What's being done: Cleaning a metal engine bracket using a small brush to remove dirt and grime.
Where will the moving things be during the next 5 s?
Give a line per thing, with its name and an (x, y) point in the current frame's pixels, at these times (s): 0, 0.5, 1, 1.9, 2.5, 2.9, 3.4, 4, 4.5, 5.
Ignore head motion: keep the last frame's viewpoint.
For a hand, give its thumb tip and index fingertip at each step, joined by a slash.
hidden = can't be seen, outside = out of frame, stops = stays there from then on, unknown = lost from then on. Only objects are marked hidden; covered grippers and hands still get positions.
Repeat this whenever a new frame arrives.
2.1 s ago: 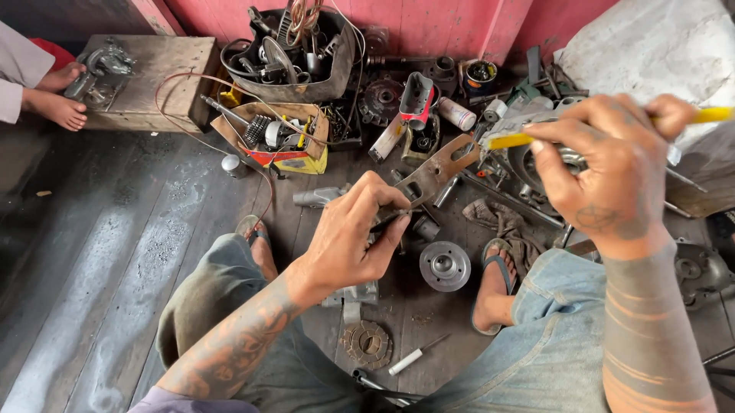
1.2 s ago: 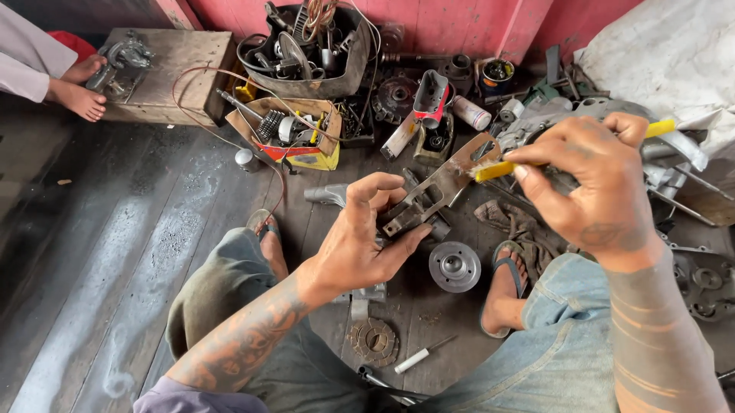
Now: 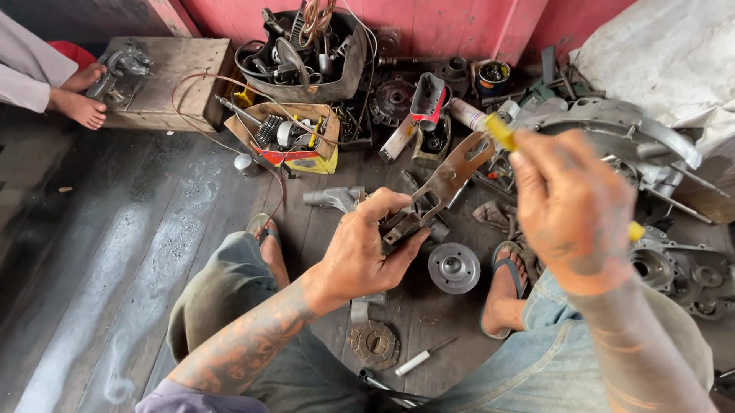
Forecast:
rusty slotted metal bracket: (436, 192) (423, 197) (423, 197) (425, 199) (434, 196) (424, 200) (425, 206) (429, 192) (427, 200) (428, 221)
small yellow brush: (563, 178) (527, 190) (499, 208) (520, 198) (537, 188) (496, 215) (511, 215) (544, 180) (530, 173) (520, 185)
left hand: (420, 234)/(401, 197) (421, 226)/(403, 190) (420, 226)/(406, 189) (421, 227)/(405, 190) (425, 227)/(409, 188) (423, 225)/(406, 185) (419, 233)/(406, 192) (414, 231)/(391, 183) (419, 233)/(394, 180) (429, 244)/(404, 186)
right hand: (525, 151)/(522, 129) (480, 171)/(475, 157) (461, 184)/(457, 170) (471, 179)/(469, 173) (484, 168)/(488, 164) (459, 192)/(462, 188) (470, 188)/(475, 183) (508, 174)/(508, 156) (471, 188)/(461, 176) (464, 207)/(454, 198)

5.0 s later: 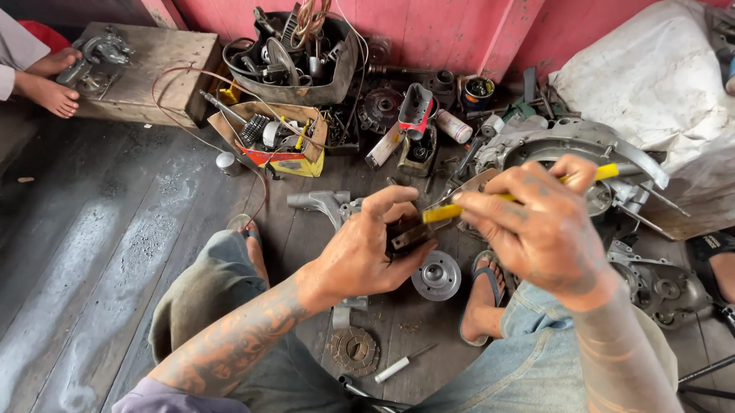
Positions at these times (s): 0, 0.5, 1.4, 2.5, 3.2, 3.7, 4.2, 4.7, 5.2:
rusty slotted metal bracket: (427, 225) (437, 204) (440, 218) (433, 213) (434, 211) (434, 209) (424, 209) (434, 213) (429, 206)
small yellow brush: (519, 193) (579, 164) (598, 161) (533, 188) (507, 192) (589, 155) (498, 194) (605, 153) (503, 195)
left hand: (426, 247)/(406, 189) (418, 240)/(406, 173) (420, 257)/(424, 216) (417, 244)/(417, 200) (416, 243)/(421, 203) (412, 244)/(418, 204) (407, 240)/(411, 196) (413, 242)/(420, 189) (410, 238)/(416, 193)
right hand: (464, 212)/(455, 202) (516, 176)/(508, 174) (567, 170)/(564, 159) (513, 203)/(506, 194) (492, 199)/(484, 187) (527, 170)/(531, 161) (474, 212)/(474, 200) (533, 170)/(535, 159) (474, 209)/(470, 199)

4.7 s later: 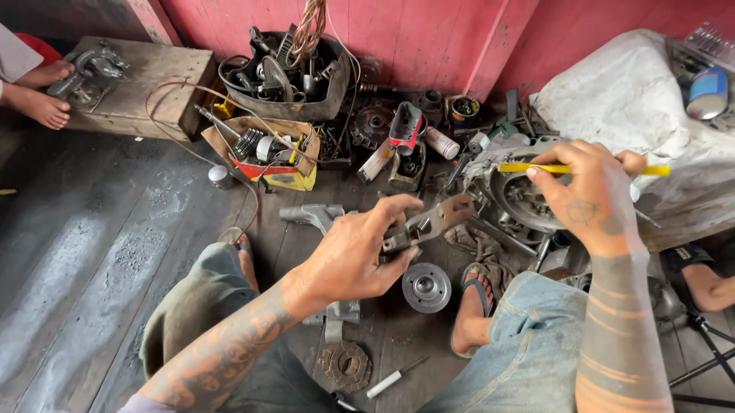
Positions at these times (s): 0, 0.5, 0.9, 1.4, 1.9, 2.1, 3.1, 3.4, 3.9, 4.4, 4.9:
small yellow brush: (583, 170) (491, 208) (490, 204) (533, 184) (579, 171) (498, 195) (512, 193) (511, 199) (557, 177) (548, 177) (529, 197)
left hand: (407, 253)/(414, 201) (404, 249)/(410, 205) (402, 250)/(406, 199) (406, 253)/(414, 207) (404, 246)/(410, 202) (406, 248)/(414, 207) (404, 255)/(411, 211) (402, 252)/(406, 208) (399, 252)/(404, 207) (397, 250)/(401, 208) (399, 252)/(405, 214)
right hand: (518, 185)/(519, 174) (464, 221)/(461, 211) (463, 228)/(461, 217) (492, 204)/(494, 194) (523, 185)/(530, 175) (475, 210)/(472, 198) (481, 219)/(477, 203) (484, 222)/(479, 208) (509, 198)/(512, 186) (498, 196)/(501, 188) (495, 210)/(497, 196)

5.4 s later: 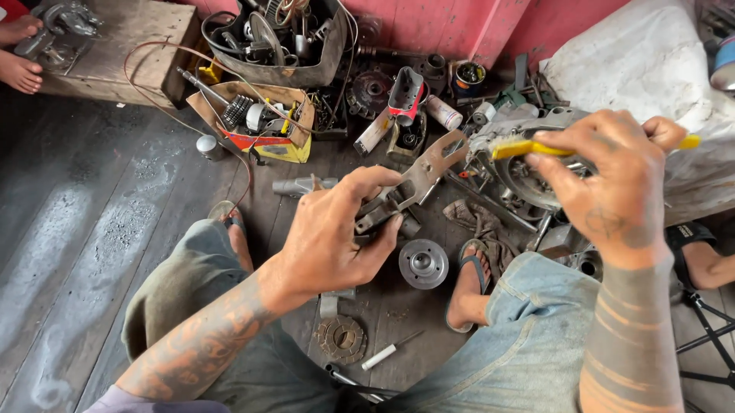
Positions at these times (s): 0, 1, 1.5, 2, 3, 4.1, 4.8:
rusty slotted metal bracket: (411, 186) (413, 189) (415, 189) (420, 187) (418, 206) (425, 205) (419, 204)
small yellow brush: (593, 147) (519, 179) (573, 147) (568, 155) (535, 164) (581, 153) (517, 185)
left hand: (393, 222)/(397, 178) (394, 225)/(397, 180) (396, 226)/(397, 177) (401, 224)/(403, 176) (398, 237)/(407, 209) (399, 234)/(402, 226) (394, 234)/(392, 221)
right hand: (516, 161)/(519, 147) (483, 183)/(481, 177) (507, 165)/(512, 151) (501, 173)/(504, 161) (486, 184)/(486, 167) (513, 173)/(512, 160) (483, 198)/(477, 190)

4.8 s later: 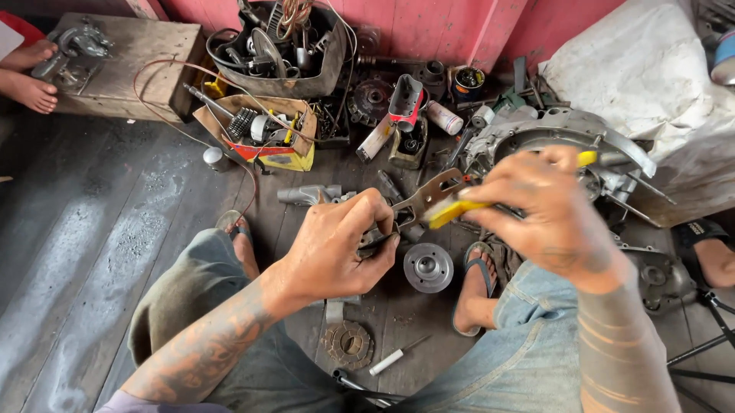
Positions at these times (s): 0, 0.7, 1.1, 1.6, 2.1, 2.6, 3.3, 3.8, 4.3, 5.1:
rusty slotted metal bracket: (411, 210) (408, 207) (404, 205) (420, 206) (385, 137) (356, 140) (373, 201) (361, 181) (358, 208) (362, 214)
small yellow brush: (510, 188) (531, 159) (589, 153) (567, 169) (537, 178) (482, 225) (428, 193) (412, 171) (384, 228) (392, 230)
left hand: (388, 241)/(385, 227) (388, 241)/(385, 226) (385, 237)/(377, 224) (390, 240)/(378, 216) (374, 177)/(360, 129) (353, 175)/(336, 128) (362, 225)/(358, 200) (355, 199)/(359, 199) (346, 213)/(349, 215) (354, 224)/(353, 217)
right hand: (477, 202)/(471, 194) (492, 186)/(487, 173) (519, 172)/(519, 157) (523, 186)/(518, 175) (522, 159)/(517, 147) (476, 233)/(472, 217) (431, 195)/(422, 211) (414, 175)/(408, 190) (381, 224)/(389, 228) (384, 229)/(390, 236)

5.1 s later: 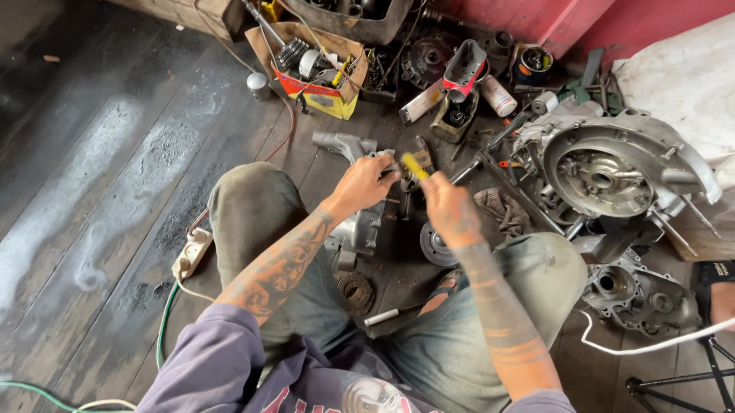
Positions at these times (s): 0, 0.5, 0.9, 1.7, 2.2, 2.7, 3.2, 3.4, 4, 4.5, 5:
small yellow brush: (432, 185) (428, 183) (429, 187) (479, 164) (466, 175) (483, 168) (486, 169) (494, 165) (480, 173) (487, 169) (473, 169)
right hand: (426, 182)/(428, 191) (422, 179)/(425, 189) (423, 179)/(429, 190) (475, 162)/(473, 176) (452, 168)/(455, 176) (459, 167)/(464, 173) (461, 167)/(464, 170) (460, 160)/(463, 165) (459, 166)/(463, 171) (463, 163)/(468, 166) (452, 157)/(455, 163)

